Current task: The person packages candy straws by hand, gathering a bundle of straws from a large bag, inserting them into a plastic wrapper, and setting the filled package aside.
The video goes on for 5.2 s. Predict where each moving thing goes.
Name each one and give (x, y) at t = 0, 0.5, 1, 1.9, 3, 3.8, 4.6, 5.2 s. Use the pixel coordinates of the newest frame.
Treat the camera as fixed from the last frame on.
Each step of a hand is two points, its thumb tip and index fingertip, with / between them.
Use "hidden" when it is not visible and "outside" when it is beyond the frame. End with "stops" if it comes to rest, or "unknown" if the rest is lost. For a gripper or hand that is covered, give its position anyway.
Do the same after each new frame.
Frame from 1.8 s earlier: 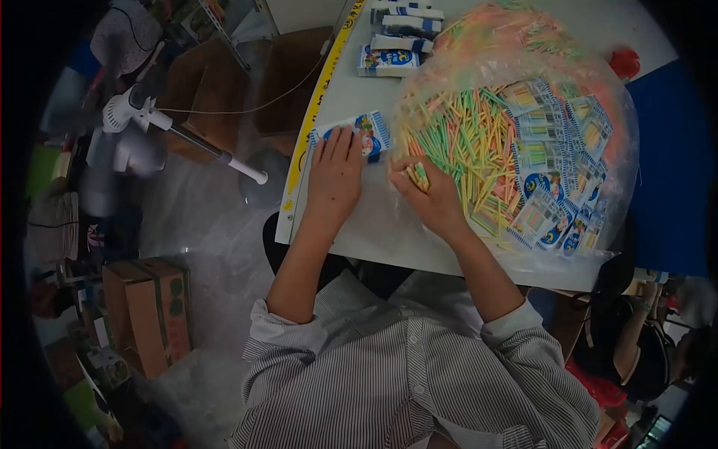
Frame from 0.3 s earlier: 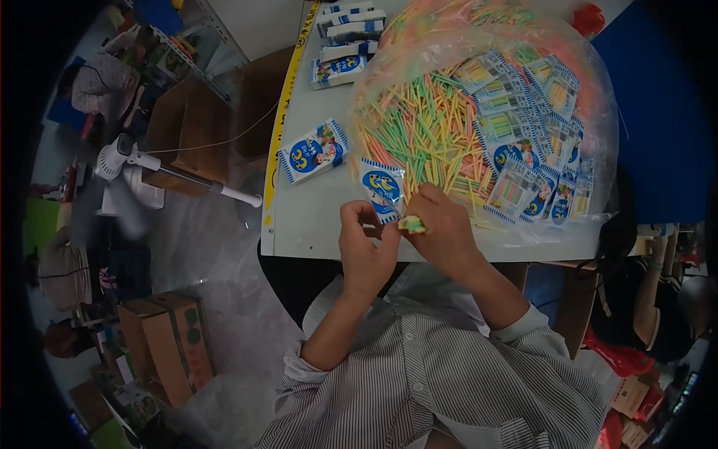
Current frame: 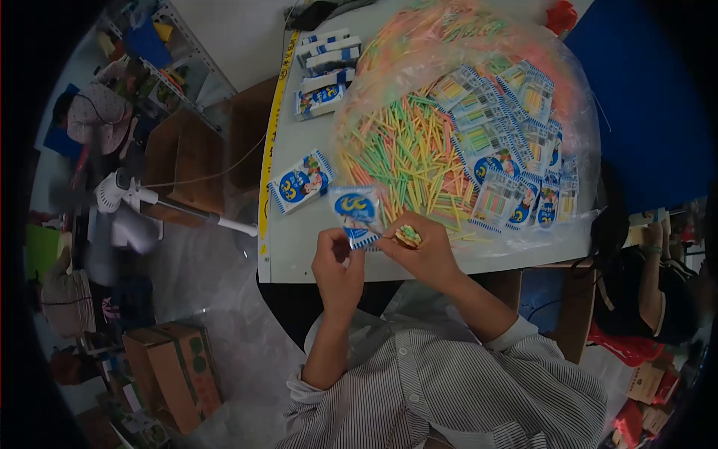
bundle of colorful candy straws: (408, 236) (417, 207) (398, 231) hidden hidden hidden hidden hidden
blue and white candy wrapper: (358, 216) (361, 220) (380, 223) (380, 230) (525, 81) (527, 92) stops
bundle of colorful candy straws: hidden hidden hidden hidden hidden (377, 154) (395, 154) (387, 157)
left hand: (360, 244)/(347, 234) (357, 229)/(350, 227) (374, 234)/(367, 231) (376, 237)/(355, 225) (351, 223)/(344, 209) (377, 153)/(380, 173) (393, 165)/(386, 158) (395, 168)/(403, 170)
right hand: (380, 254)/(384, 237) (397, 226)/(402, 215) (411, 237)/(408, 212) (406, 239)/(401, 214) (538, 83)/(553, 72) (390, 153)/(402, 146) (405, 166)/(403, 169) (405, 161)/(406, 162)

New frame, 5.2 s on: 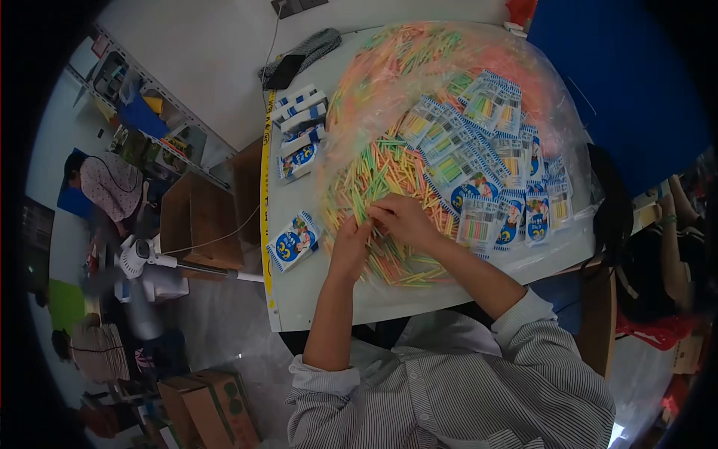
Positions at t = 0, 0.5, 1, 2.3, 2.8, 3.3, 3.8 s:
bundle of colorful candy straws: (359, 210) (333, 210) (349, 210) (376, 266) (377, 282) (351, 267) (369, 283)
left hand: (368, 218)/(377, 218) (344, 217)/(345, 207) (360, 217)/(366, 211) (383, 265)/(394, 258) (381, 281)/(395, 275) (354, 263)/(364, 256) (379, 285)/(390, 277)
right hand: (375, 211)/(377, 210) (346, 161)/(348, 143) (343, 193)/(342, 185) (376, 232)/(354, 236) (396, 242)/(391, 229) (368, 230)/(372, 225) (374, 271)/(363, 270)

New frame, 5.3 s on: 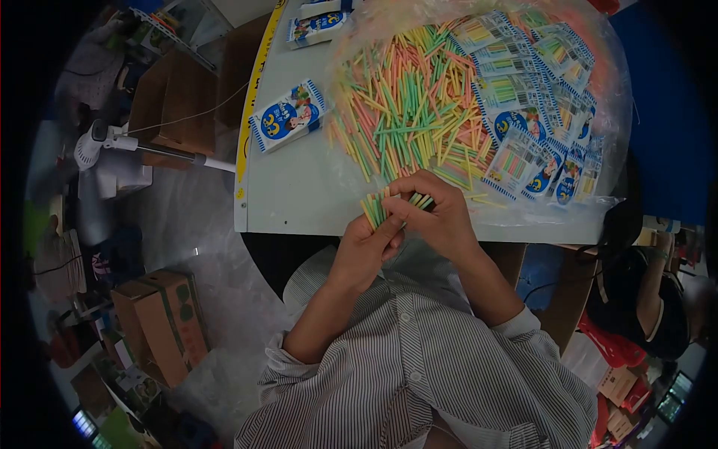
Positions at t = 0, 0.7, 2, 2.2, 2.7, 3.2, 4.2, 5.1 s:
bundle of colorful candy straws: (390, 209) (394, 207) (398, 216) (399, 220) (385, 232) (373, 205) (324, 127) (364, 142)
blue and white candy wrapper: (287, 114) (287, 114) (287, 114) (287, 114) (287, 114) (287, 114) (279, 115) (273, 115)
left hand: (395, 212)/(403, 219) (394, 211)/(404, 212) (395, 222)/(408, 226) (397, 227)/(411, 231) (401, 236)/(414, 245) (380, 233)/(394, 224) (281, 147)/(265, 126) (258, 142)/(252, 136)
right hand: (394, 205)/(396, 196) (398, 201)/(398, 190) (395, 208)/(389, 203) (389, 216)/(385, 208) (389, 219)/(365, 191) (349, 205)/(340, 207) (333, 129)/(313, 108) (334, 146)/(339, 134)

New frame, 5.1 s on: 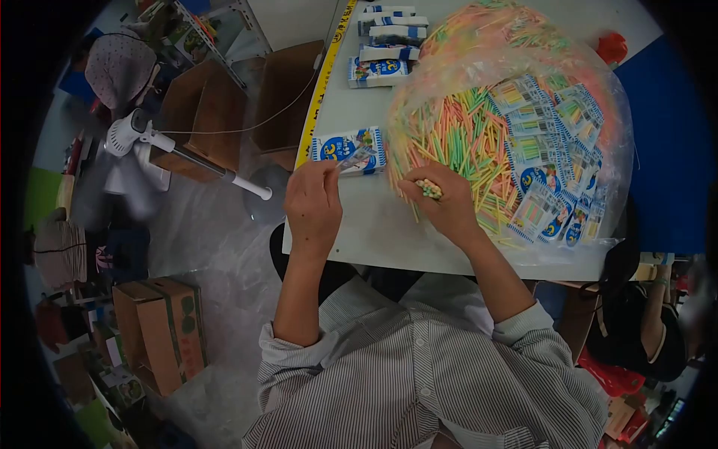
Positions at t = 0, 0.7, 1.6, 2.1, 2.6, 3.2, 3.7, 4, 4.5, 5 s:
bundle of colorful candy straws: (430, 189) (456, 229) (459, 205) (448, 226) hidden hidden hidden hidden hidden hidden
blue and white candy wrapper: (348, 150) (412, 192) (422, 204) (425, 206) (442, 217) (462, 229) (462, 245) (588, 221) (583, 225) (583, 225)
left hand: (336, 173)/(332, 167) (430, 225)/(406, 209) (416, 223)/(409, 213) (417, 210)/(409, 207) (452, 223)/(443, 220) (443, 225)/(430, 213) (461, 256)/(456, 243) (439, 245)/(438, 231) (452, 225)/(453, 219) (445, 144)/(432, 148)
right hand: (404, 188)/(409, 178) (437, 228)/(444, 221) (441, 207)/(440, 202) (457, 235)/(457, 205) (465, 224)/(465, 209) (466, 243)/(466, 221) (479, 258)/(476, 242) (595, 223)/(595, 219) (499, 197)/(498, 189) (459, 157)/(468, 148)

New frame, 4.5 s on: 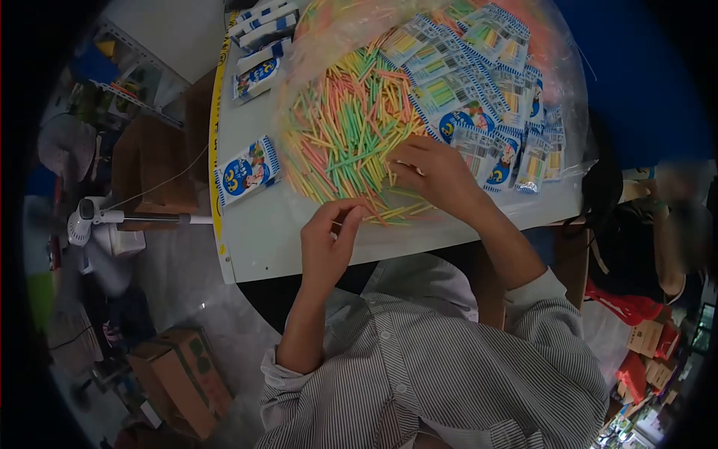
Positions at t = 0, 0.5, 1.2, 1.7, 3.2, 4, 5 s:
bundle of colorful candy straws: hidden (341, 121) (318, 131) (300, 126) (326, 180) (313, 230) (332, 244)
left hand: (355, 212)/(357, 205) (334, 126)/(325, 134) (327, 138)/(323, 140) (308, 124)/(318, 128) (323, 179)/(338, 170) (315, 220)/(328, 214) (343, 245)/(356, 239)
right hand: (401, 164)/(396, 155) (354, 133)/(363, 119) (340, 139)/(337, 129) (338, 139)/(332, 121) (349, 149)/(324, 122) (347, 163)/(352, 159) (345, 232)/(341, 225)

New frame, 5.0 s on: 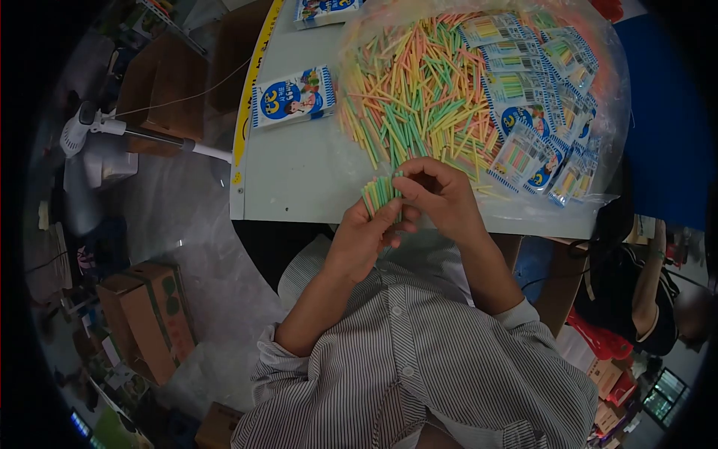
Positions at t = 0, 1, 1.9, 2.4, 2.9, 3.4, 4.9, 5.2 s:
bundle of colorful candy straws: (381, 198) (387, 204) (383, 210) (382, 211) (384, 210) (387, 213) (373, 153) (389, 155)
left hand: (393, 201)/(406, 199) (393, 210)/(405, 216) (389, 214)/(400, 215) (387, 217)/(399, 220) (385, 218)/(397, 221) (386, 222)/(400, 227) (291, 128)/(296, 110) (276, 120)/(271, 106)
right hand: (402, 188)/(398, 180) (392, 200)/(383, 188) (391, 194)/(381, 189) (387, 201)/(380, 188) (381, 208)/(377, 194) (379, 218)/(373, 205) (351, 160)/(357, 151) (367, 161)/(373, 147)

